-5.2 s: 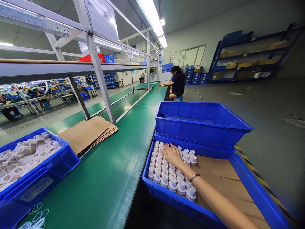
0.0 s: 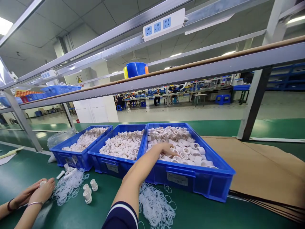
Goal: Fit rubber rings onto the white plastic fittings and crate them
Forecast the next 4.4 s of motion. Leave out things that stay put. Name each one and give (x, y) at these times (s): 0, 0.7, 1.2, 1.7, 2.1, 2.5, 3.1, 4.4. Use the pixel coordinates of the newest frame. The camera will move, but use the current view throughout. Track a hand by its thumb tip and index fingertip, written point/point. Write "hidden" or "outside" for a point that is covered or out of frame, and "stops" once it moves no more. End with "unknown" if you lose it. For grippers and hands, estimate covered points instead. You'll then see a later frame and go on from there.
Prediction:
handful of white plastic collars: hidden hidden (131, 166) (95, 218) outside outside outside outside
white plastic fitting: (88, 197) (88, 197) (88, 197) (88, 197) (88, 197) (88, 196) outside hidden
left hand: (178, 159)/(174, 147) (178, 145)/(173, 144) (133, 150)/(135, 155) unknown

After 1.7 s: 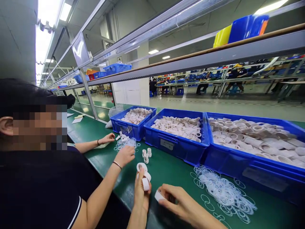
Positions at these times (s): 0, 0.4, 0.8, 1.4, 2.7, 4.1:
handful of white plastic collars: (175, 176) (144, 198) (144, 197) (148, 203) (145, 195) (142, 188)
white plastic fitting: (146, 158) (146, 158) (146, 159) (149, 184) hidden (157, 181)
white plastic fitting: (149, 153) (149, 153) (149, 153) (149, 153) (149, 153) (166, 170)
right hand: (159, 198)/(163, 199) (157, 159)/(160, 162) (146, 160)/(147, 161) (148, 185)/(147, 183) (148, 178)/(147, 176) (165, 166)/(167, 168)

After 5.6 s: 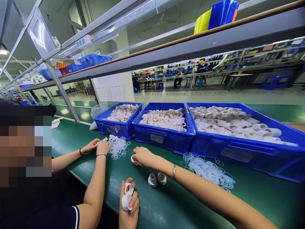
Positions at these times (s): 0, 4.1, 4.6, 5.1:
handful of white plastic collars: (127, 197) hidden hidden (154, 223)
white plastic fitting: (162, 178) (162, 178) (162, 178) (160, 167)

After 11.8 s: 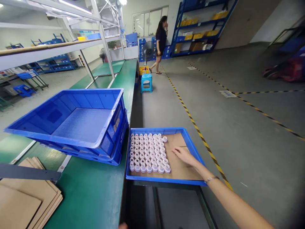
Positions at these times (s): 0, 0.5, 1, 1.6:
right hand: (171, 151)/(171, 153) (164, 140)/(164, 140) (137, 170)/(132, 164) (134, 154)/(130, 149)

